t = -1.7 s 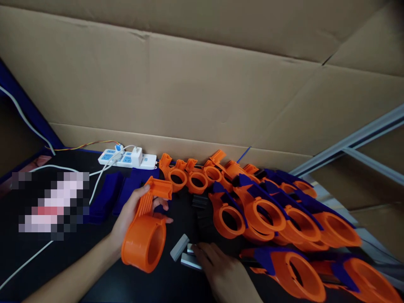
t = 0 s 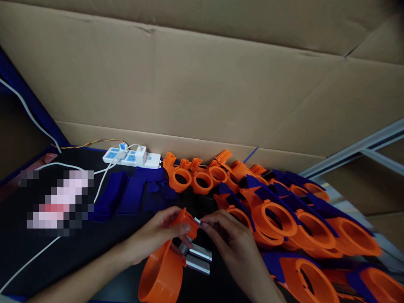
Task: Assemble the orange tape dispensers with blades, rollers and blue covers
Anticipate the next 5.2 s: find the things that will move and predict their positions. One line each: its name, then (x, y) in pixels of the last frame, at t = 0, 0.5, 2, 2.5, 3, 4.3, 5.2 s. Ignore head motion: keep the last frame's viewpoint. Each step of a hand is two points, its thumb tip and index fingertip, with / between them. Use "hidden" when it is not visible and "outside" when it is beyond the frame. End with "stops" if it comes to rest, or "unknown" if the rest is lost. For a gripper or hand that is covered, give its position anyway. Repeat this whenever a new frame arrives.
orange tape dispenser body: (166, 259) (164, 258) (174, 237) (171, 243) (162, 235) (159, 223) (160, 237)
serrated metal blade: (197, 221) (188, 214) (168, 194) (171, 195) (163, 189) (155, 184) (164, 190)
black roller: hidden hidden (177, 200) (172, 200) (164, 195) (155, 191) (166, 197)
left hand: (191, 224)/(193, 221) (185, 217)/(188, 216) (178, 213)/(177, 195) (176, 203)/(179, 198) (165, 192)/(168, 192) (167, 188)/(162, 188) (170, 194)/(169, 191)
right hand: (206, 220)/(202, 226) (196, 207)/(188, 205) (187, 205)/(179, 195) (189, 211)/(179, 206) (183, 214)/(167, 210) (180, 218)/(163, 215) (186, 220)/(173, 224)

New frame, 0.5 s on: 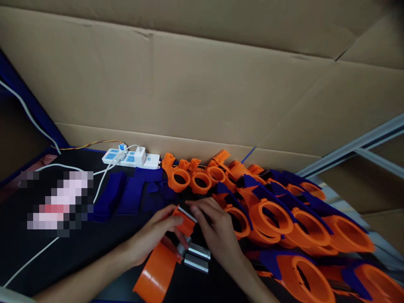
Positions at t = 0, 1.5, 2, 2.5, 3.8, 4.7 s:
orange tape dispenser body: (163, 257) (173, 235) (170, 241) (161, 234) (158, 222) (159, 236)
serrated metal blade: (187, 213) (167, 193) (170, 194) (162, 188) (154, 184) (162, 189)
black roller: hidden (176, 199) (171, 199) (163, 194) (154, 190) (165, 196)
left hand: (184, 216)/(187, 215) (177, 212)/(175, 194) (175, 202)/(177, 197) (164, 191)/(166, 192) (166, 188)/(161, 188) (168, 193)/(168, 191)
right hand: (194, 206)/(187, 204) (186, 204)/(177, 194) (187, 210)/(177, 204) (181, 212)/(166, 209) (179, 217)/(162, 214) (185, 219)/(172, 222)

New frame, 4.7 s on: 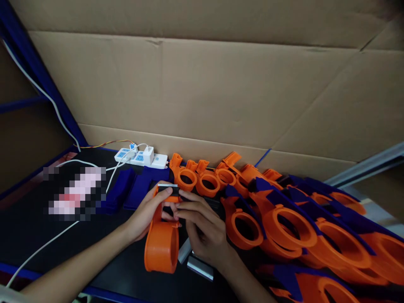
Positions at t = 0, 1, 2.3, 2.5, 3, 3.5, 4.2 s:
orange tape dispenser body: (162, 233) (174, 236) (151, 218) (150, 219) (152, 219) (158, 236) (162, 239)
serrated metal blade: (167, 185) (176, 195) (154, 173) (154, 173) (157, 174) (167, 185) (166, 185)
black roller: (169, 191) (176, 200) (154, 178) (154, 178) (156, 180) (169, 192) (169, 192)
small blue side cap: hidden hidden hidden hidden (176, 207) (182, 198) (184, 194)
left hand: (173, 189)/(173, 188) (182, 205)/(177, 193) (151, 173)/(163, 179) (152, 172)/(164, 180) (155, 174)/(166, 178) (168, 185)/(181, 194) (167, 184)/(176, 184)
right hand: (188, 215)/(174, 215) (186, 203)/(187, 203) (179, 214)/(169, 209) (180, 214)/(173, 202) (179, 210)/(180, 213) (186, 199)/(183, 191) (183, 202)/(188, 179)

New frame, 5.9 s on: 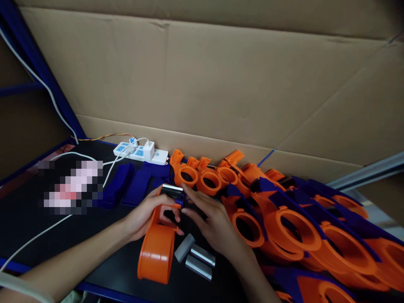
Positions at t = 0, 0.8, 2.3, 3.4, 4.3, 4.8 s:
orange tape dispenser body: (158, 242) (165, 242) (145, 195) (135, 192) (159, 202) (165, 205)
small blue side cap: (182, 199) (182, 203) (117, 157) (115, 154) (143, 171) (150, 174)
left hand: (176, 201)/(178, 195) (179, 202)/(177, 194) (112, 148)/(149, 146) (109, 146)/(144, 147) (150, 169)/(164, 167) (155, 173)/(159, 166)
right hand: (187, 209)/(182, 183) (188, 213)/(185, 183) (180, 173)/(157, 189) (151, 177)/(154, 178) (174, 194)/(178, 177) (174, 196)/(176, 181)

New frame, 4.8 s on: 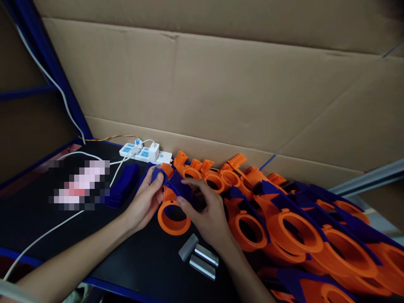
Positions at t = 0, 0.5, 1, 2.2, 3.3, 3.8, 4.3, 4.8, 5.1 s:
orange tape dispenser body: (173, 204) (175, 203) (177, 199) (392, 189) (351, 197) stops
orange tape dispenser body: (277, 181) (277, 181) (277, 181) (277, 181) (277, 181) (277, 181) (290, 180) (301, 180) (297, 158)
small blue side cap: (157, 174) (159, 187) (162, 217) hidden hidden hidden hidden hidden hidden
blue plastic cover: (181, 189) (185, 195) (190, 206) (369, 164) (317, 189) (337, 183) stops
left hand: (163, 173)/(166, 167) (172, 192)/(167, 168) (177, 226)/(175, 177) (179, 195)/(189, 180) (182, 194)/(193, 196) (184, 197)/(193, 198) (185, 198)/(194, 199) (185, 199)/(194, 200) (185, 200)/(196, 196)
right hand: (180, 196)/(182, 181) (185, 197)/(188, 187) (190, 199)/(198, 199) outside (328, 179)/(321, 177) unknown

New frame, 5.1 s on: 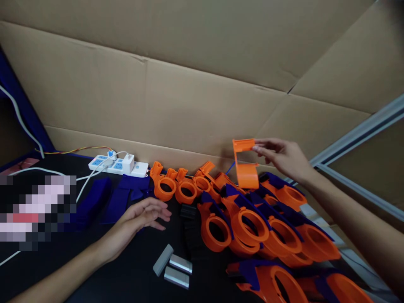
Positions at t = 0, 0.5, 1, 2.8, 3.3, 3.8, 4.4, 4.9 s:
orange tape dispenser body: (245, 164) (146, 239) (134, 237) (131, 272) (127, 254) (116, 229) (116, 230) (119, 237)
serrated metal blade: hidden hidden hidden (165, 222) (153, 202) (137, 183) (138, 185) (142, 190)
left hand: (157, 210)/(168, 204) (154, 204)/(160, 192) (149, 198)/(152, 198) (163, 218)/(165, 220) (149, 200)/(156, 205) (134, 184)/(142, 187) (135, 185)/(143, 188) (141, 188)/(144, 191)
right hand: (252, 149)/(249, 145) (170, 212)/(167, 200) (188, 276)/(174, 268) (172, 250)/(169, 232) unknown

